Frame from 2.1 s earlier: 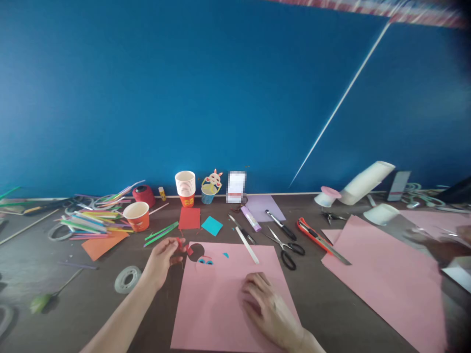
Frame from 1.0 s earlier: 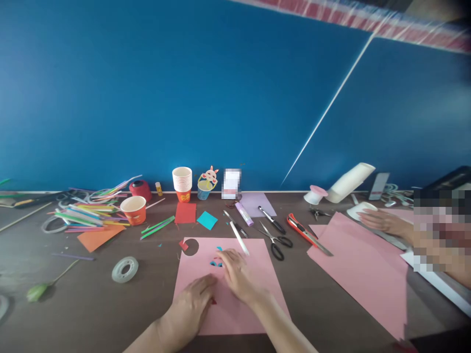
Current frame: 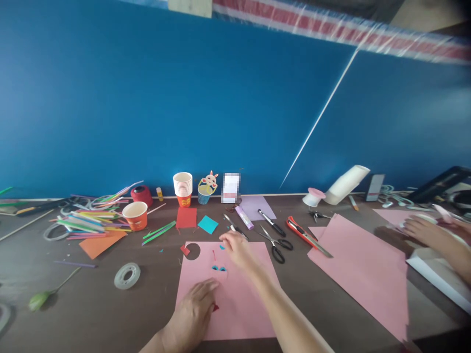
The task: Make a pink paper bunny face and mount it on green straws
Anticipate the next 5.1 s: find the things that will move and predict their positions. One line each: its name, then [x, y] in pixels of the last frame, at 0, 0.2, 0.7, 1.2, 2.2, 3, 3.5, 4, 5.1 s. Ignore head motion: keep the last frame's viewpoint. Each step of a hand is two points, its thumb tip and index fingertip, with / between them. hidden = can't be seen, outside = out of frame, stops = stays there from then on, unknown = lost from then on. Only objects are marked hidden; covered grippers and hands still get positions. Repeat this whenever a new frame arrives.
red paper ear cutout: [216, 308] [215, 307] [206, 291] [204, 276] [212, 279] [209, 262] [209, 261] [211, 265] [215, 274]
left hand: [208, 303]/[222, 295] [209, 303]/[221, 300] [205, 289]/[209, 293] [205, 275]/[205, 283] [213, 276]/[211, 283] [211, 260]/[209, 267] [213, 264]/[213, 269] [215, 272]/[215, 271] [210, 293]/[217, 286]
right hand: [225, 242]/[219, 242] [222, 257]/[214, 257] [231, 247]/[226, 246] [213, 278]/[214, 285] [214, 271]/[214, 275] [217, 261]/[218, 265] [215, 261]/[216, 266] [214, 261]/[213, 266] [221, 269]/[222, 275]

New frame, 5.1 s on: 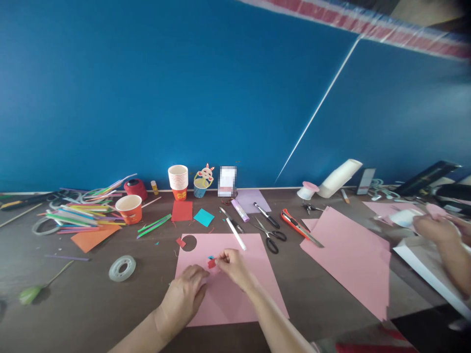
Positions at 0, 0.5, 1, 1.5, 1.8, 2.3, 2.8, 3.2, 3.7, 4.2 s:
red paper ear cutout: [210, 265] [203, 255] [203, 244] [203, 241] stops
red paper ear cutout: hidden [206, 253] [206, 242] stops
black and white marker: [266, 215] [266, 215] [266, 215] [266, 215] [266, 215] [266, 215] [266, 215] [266, 215] [264, 213] [237, 214]
black marker cap: [274, 223] [274, 223] [274, 223] [274, 223] [274, 223] [274, 223] [274, 223] [274, 223] [258, 225] [236, 227]
left hand: [205, 283]/[212, 276] [203, 258]/[203, 261] [195, 254]/[206, 248] [193, 259]/[207, 248] [194, 258]/[208, 248] [194, 257]/[206, 246] [196, 258]/[206, 247] [194, 258]/[205, 247] [194, 256]/[204, 246] [199, 252]/[205, 245]
right hand: [217, 260]/[218, 265] [212, 250]/[211, 256] [210, 240]/[208, 243] [212, 236]/[206, 236] [214, 243]/[205, 243] [213, 243]/[207, 245] [213, 242]/[208, 246] [229, 231]/[224, 231] [266, 216]/[266, 213] [237, 211]/[234, 212]

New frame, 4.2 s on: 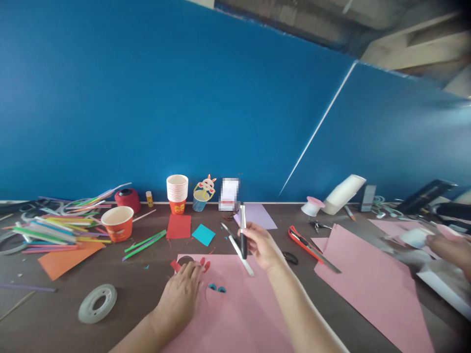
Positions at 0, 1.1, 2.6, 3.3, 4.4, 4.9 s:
black and white marker: [244, 231] [221, 258] [218, 255] [215, 255] [222, 256] [221, 255]
black marker cap: [244, 248] [207, 275] [212, 310] [191, 282] [180, 270] [205, 295]
left hand: [198, 280]/[205, 269] [209, 280]/[205, 287] [199, 317]/[217, 307] [195, 284]/[195, 286] [192, 270]/[185, 276] [206, 301]/[210, 295]
right hand: [243, 228]/[240, 229] [215, 257]/[214, 260] [213, 262]/[210, 254] [213, 266]/[207, 253] [211, 262]/[212, 252] [216, 257]/[214, 247]

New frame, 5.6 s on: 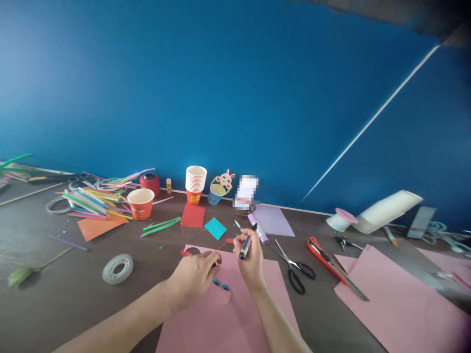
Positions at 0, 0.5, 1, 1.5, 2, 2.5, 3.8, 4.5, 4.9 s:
pink paper sheet with round hole: [229, 309] [229, 309] [225, 313] [199, 297] [200, 267] [203, 265] [242, 313] [243, 307] [243, 307]
red paper ear cutout: [230, 240] [225, 243] [244, 232] [258, 260] [236, 290] [229, 329] [220, 281] [215, 270] [213, 264]
black and white marker: [247, 243] [243, 244] [266, 237] [279, 259] [252, 278] [245, 319] [236, 272] [212, 248] [232, 239]
left hand: [215, 263]/[218, 264] [206, 291]/[201, 297] [191, 307]/[199, 298] [156, 292]/[164, 288] [173, 265]/[179, 258] outside outside [193, 286]/[206, 274] [195, 287]/[205, 277]
right hand: [237, 240]/[241, 232] [233, 242]/[237, 232] [252, 232]/[259, 224] [264, 254]/[269, 245] [244, 286]/[238, 269] [238, 325]/[228, 305] [231, 281]/[223, 261] [212, 258]/[201, 244] [224, 238]/[219, 230]

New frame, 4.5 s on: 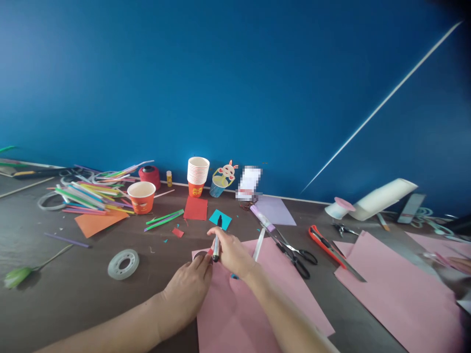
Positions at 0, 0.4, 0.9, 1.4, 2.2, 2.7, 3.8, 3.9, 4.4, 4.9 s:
black and white marker: [218, 240] [240, 231] [224, 238] [228, 240] [229, 242] [228, 239] stops
left hand: [201, 277]/[213, 265] [204, 279]/[212, 268] [202, 288]/[214, 270] [204, 289]/[214, 271] [209, 289]/[217, 272] [206, 291]/[217, 273] stops
right hand: [218, 250]/[207, 236] [232, 230]/[226, 222] [215, 237]/[215, 240] [218, 237]/[217, 237] [220, 240]/[218, 241] [220, 237]/[220, 242] stops

